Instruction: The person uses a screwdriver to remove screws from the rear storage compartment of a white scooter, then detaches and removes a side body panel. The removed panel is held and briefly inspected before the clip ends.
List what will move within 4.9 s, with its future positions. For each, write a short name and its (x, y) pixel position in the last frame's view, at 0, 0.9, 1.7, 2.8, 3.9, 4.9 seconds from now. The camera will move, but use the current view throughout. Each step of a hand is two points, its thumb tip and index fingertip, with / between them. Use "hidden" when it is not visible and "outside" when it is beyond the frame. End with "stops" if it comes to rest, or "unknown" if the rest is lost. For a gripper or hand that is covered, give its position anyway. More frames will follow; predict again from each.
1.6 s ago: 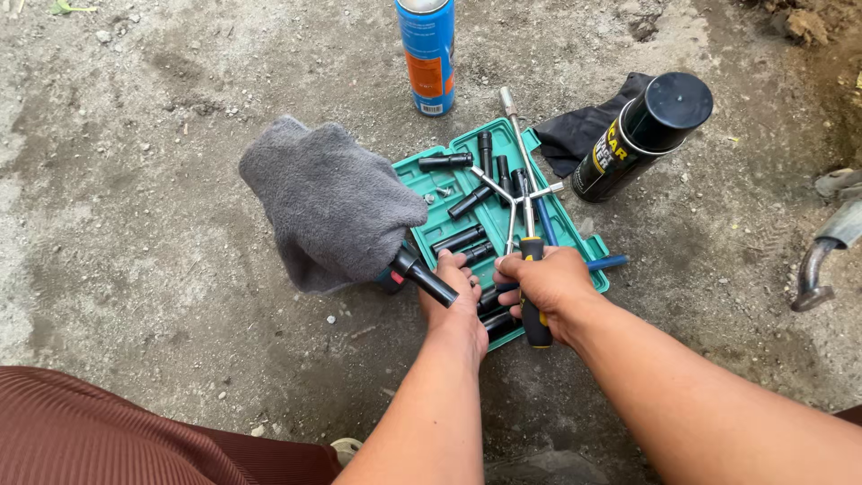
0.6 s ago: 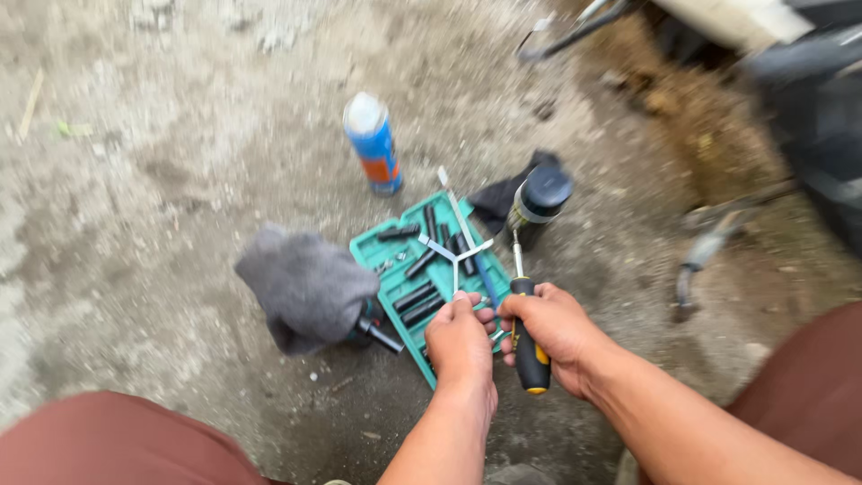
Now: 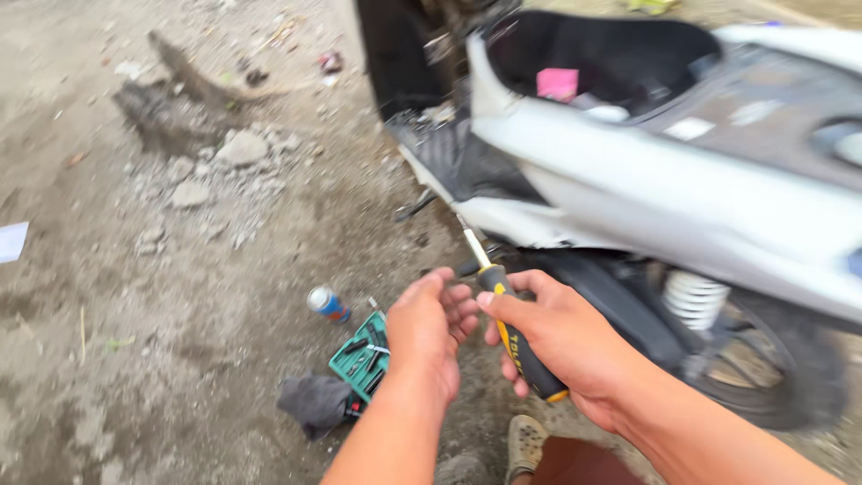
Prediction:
black and yellow screwdriver: (509, 323) (464, 359) (207, 351) (287, 296) hidden hidden
left hand: (433, 276)/(450, 271) (410, 284)/(440, 294) (171, 242)/(206, 266) (287, 255)/(297, 265) outside (499, 79)/(486, 93)
right hand: (481, 291)/(488, 299) (444, 342)/(443, 349) (181, 335)/(209, 331) (331, 383)/(338, 386) (447, 63)/(450, 76) (502, 105)/(521, 119)

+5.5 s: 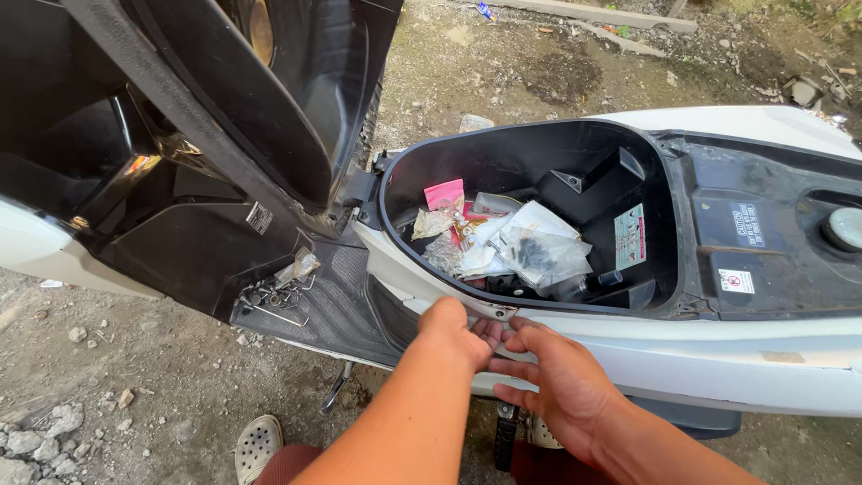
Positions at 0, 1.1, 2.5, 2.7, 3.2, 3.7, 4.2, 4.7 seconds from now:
curved white scooter body panel: (431, 290) (418, 284) (429, 295) (418, 292) (417, 285) (388, 271) stops
left hand: (457, 305)/(465, 307) (378, 261)/(352, 210) (360, 297)/(373, 231) (350, 297)/(373, 233) (330, 288)/(369, 233) (337, 291)/(372, 228) (355, 265)/(370, 231) (348, 276)/(387, 254)
right hand: (510, 333)/(503, 332) (462, 308)/(458, 296) (499, 333)/(520, 314) (483, 333)/(516, 313) (441, 324)/(458, 300) (388, 321)/(400, 258) (386, 318)/(391, 253) (391, 311)/(399, 265)

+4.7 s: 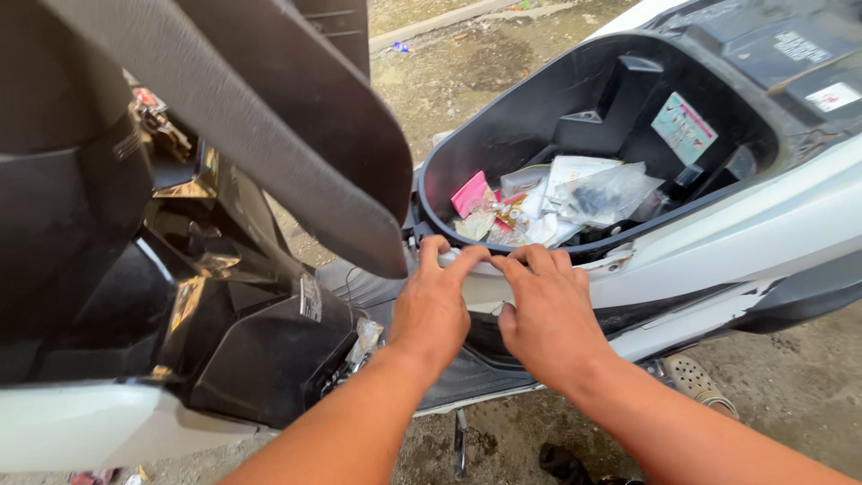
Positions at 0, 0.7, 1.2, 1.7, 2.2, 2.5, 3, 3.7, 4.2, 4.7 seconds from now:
curved white scooter body panel: (482, 280) (501, 287) (508, 302) (515, 304) (416, 315) stops
left hand: (447, 300)/(477, 256) (476, 284)/(453, 291) (471, 263)/(435, 262) (472, 242)/(456, 251) (577, 149)/(575, 147) (628, 107)/(626, 105) (826, 20)/(808, 26) outside outside outside
right hand: (511, 311)/(496, 260) (565, 268)/(578, 253) (583, 277)/(593, 273) (601, 247)/(621, 244) (675, 136)/(658, 155) (768, 50)/(734, 76) outside outside outside outside

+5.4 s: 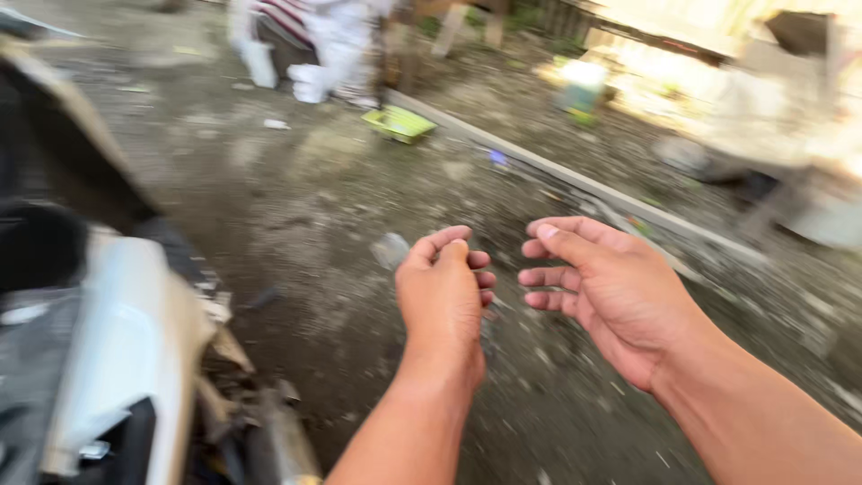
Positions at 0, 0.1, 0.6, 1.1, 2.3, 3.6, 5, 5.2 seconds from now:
black scooter seat: (13, 135) (13, 135) (13, 135) (13, 135) (13, 135) (13, 135) (13, 135) outside
curved white scooter body panel: (56, 284) (56, 284) (56, 284) (56, 284) (116, 272) (109, 261) (79, 214) (73, 207)
left hand: (459, 244)/(468, 231) (413, 203)/(422, 192) (251, 111)/(254, 108) (139, 128)/(133, 132) (99, 196)/(106, 235) (125, 211)/(101, 234) (88, 216)/(101, 228) (91, 215)/(97, 229)
right hand: (545, 228)/(529, 233) (482, 179)/(470, 188) (280, 75)/(276, 85) (137, 64)/(137, 77) (62, 215)/(79, 229) (20, 208)/(38, 229) (41, 180)/(33, 160) (3, 162)/outside

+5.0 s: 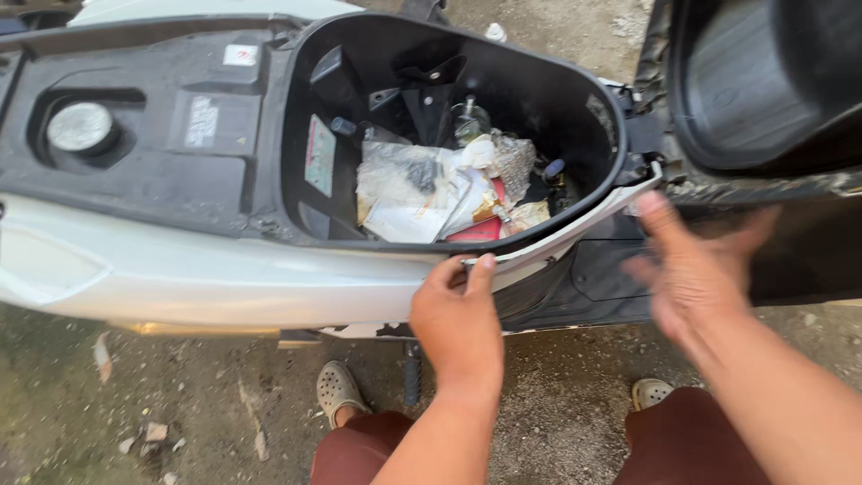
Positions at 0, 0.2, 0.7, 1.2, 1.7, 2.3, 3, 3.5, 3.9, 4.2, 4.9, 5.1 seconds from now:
black scooter seat: (768, 88) (790, 81) (756, 56) (526, 83) (349, 61) (394, 23) outside outside (857, 20) stops
curved white scooter body panel: (559, 242) (568, 239) (591, 233) (591, 233) (575, 261) (552, 253) (555, 243) (557, 237) (533, 247) (554, 245) (599, 209) (605, 223)
left hand: (487, 259)/(472, 266) (487, 263)/(464, 263) (538, 136)/(559, 98) (456, 167)/(487, 136) (364, 220)/(399, 196) (390, 179)/(407, 151) outside outside (785, 151)/(798, 112) (747, 205)/(753, 148) (567, 254)/(586, 236) (581, 255)/(589, 225)
right hand: (644, 210)/(756, 201) (699, 165)/(785, 143) (641, 198)/(772, 112) (641, 245)/(714, 180) (616, 211)/(641, 181) (544, 211)/(553, 205) (570, 236)/(541, 236) (561, 226)/(542, 254) (559, 226)/(553, 231) (569, 222)/(555, 229) (600, 195)/(610, 186) (602, 207)/(614, 191)

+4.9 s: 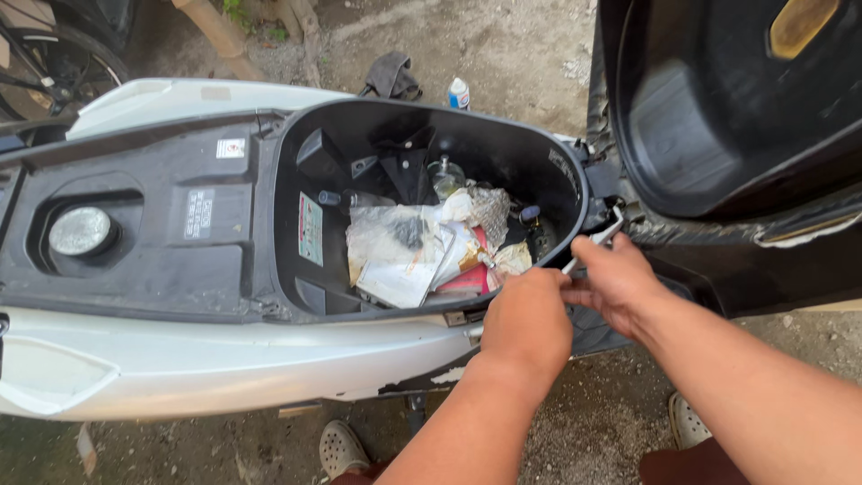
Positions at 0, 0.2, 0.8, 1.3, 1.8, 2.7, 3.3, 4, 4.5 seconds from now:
black scooter seat: (738, 108) (738, 108) (738, 108) (738, 108) (738, 108) (738, 108) (738, 108) (757, 27) (610, 137)
curved white scooter body panel: (572, 265) (580, 277) (553, 273) (541, 277) (552, 283) (577, 276) (568, 272) stops
left hand: (551, 306)/(566, 287) (564, 306)/(567, 276) (501, 293)/(500, 291) (530, 215)/(527, 217) (515, 165)/(519, 164) (564, 139)/(533, 146) (589, 72)/(593, 74) (827, 210)/(744, 146) (683, 280)/(553, 207)
right hand: (572, 244)/(581, 234) (576, 254)/(585, 237) (579, 249)/(580, 233) (575, 241)/(536, 260) (578, 235)/(528, 276) (609, 226)/(604, 229) (715, 264)/(649, 254) (700, 235)/(662, 233) (698, 321)/(656, 304)

